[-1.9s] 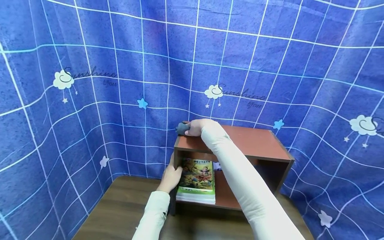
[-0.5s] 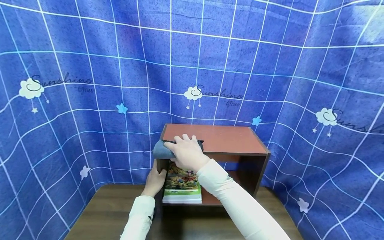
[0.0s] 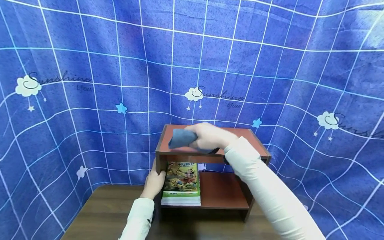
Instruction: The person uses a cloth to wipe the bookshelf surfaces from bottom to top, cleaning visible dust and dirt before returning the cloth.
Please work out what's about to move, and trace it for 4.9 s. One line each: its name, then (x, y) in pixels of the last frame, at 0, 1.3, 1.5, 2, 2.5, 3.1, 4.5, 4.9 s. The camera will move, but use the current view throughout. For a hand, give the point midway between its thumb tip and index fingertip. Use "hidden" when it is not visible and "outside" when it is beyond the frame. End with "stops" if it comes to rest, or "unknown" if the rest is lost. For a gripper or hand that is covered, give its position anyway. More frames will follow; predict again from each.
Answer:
blue-gray cleaning cloth: (185, 139) (200, 127) (200, 127) (202, 135) (205, 142) (205, 145) (227, 143) (227, 121)
right hand: (184, 144) (201, 130) (201, 130) (203, 135) (206, 143) (206, 145) (224, 143) (230, 121)

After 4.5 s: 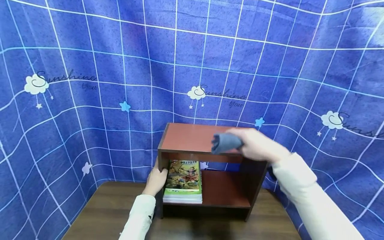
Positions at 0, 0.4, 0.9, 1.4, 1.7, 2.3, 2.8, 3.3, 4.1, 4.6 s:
blue-gray cleaning cloth: (229, 142) (229, 120) (231, 127) (230, 126) (231, 128) (233, 132) (236, 136) (240, 143) (244, 149) (244, 149)
right hand: (225, 141) (232, 120) (231, 130) (231, 128) (231, 129) (233, 133) (237, 138) (240, 142) (244, 149) (245, 149)

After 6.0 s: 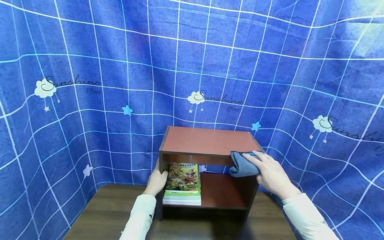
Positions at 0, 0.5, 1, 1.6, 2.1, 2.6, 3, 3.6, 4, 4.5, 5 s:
blue-gray cleaning cloth: (245, 165) (252, 155) (257, 127) (252, 133) (256, 140) (262, 149) (264, 153) (266, 156) (266, 157) (267, 161) (255, 188)
right hand: (248, 163) (252, 154) (259, 129) (254, 135) (257, 142) (265, 153) (267, 160) (267, 164) (266, 166) (264, 169) (256, 194)

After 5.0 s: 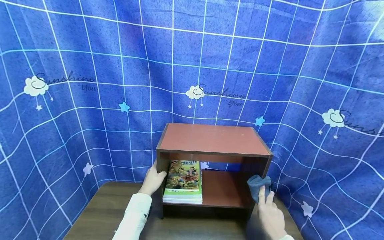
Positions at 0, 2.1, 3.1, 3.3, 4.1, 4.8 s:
blue-gray cleaning cloth: (259, 187) (195, 235) (167, 209) (173, 209) (201, 210) (243, 211)
right hand: (259, 194) (193, 236) (168, 210) (173, 210) (201, 212) (243, 212)

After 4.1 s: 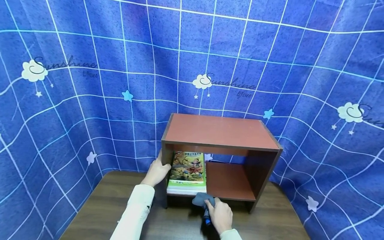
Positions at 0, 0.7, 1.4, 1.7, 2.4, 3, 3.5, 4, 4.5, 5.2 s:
blue-gray cleaning cloth: (205, 203) (247, 205) (252, 198) (225, 174) (172, 147) (178, 146) (199, 147) (223, 148) (252, 150) (277, 151)
right hand: (205, 204) (247, 206) (249, 200) (221, 175) (171, 145) (180, 146) (200, 147) (225, 148) (253, 150) (280, 154)

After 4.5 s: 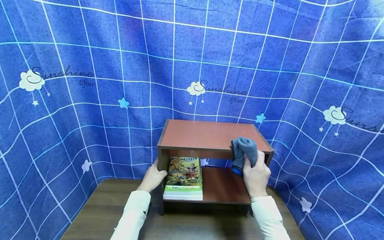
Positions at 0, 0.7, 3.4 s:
blue-gray cleaning cloth: (244, 153) (269, 153) (203, 237)
right hand: (246, 153) (272, 155) unknown

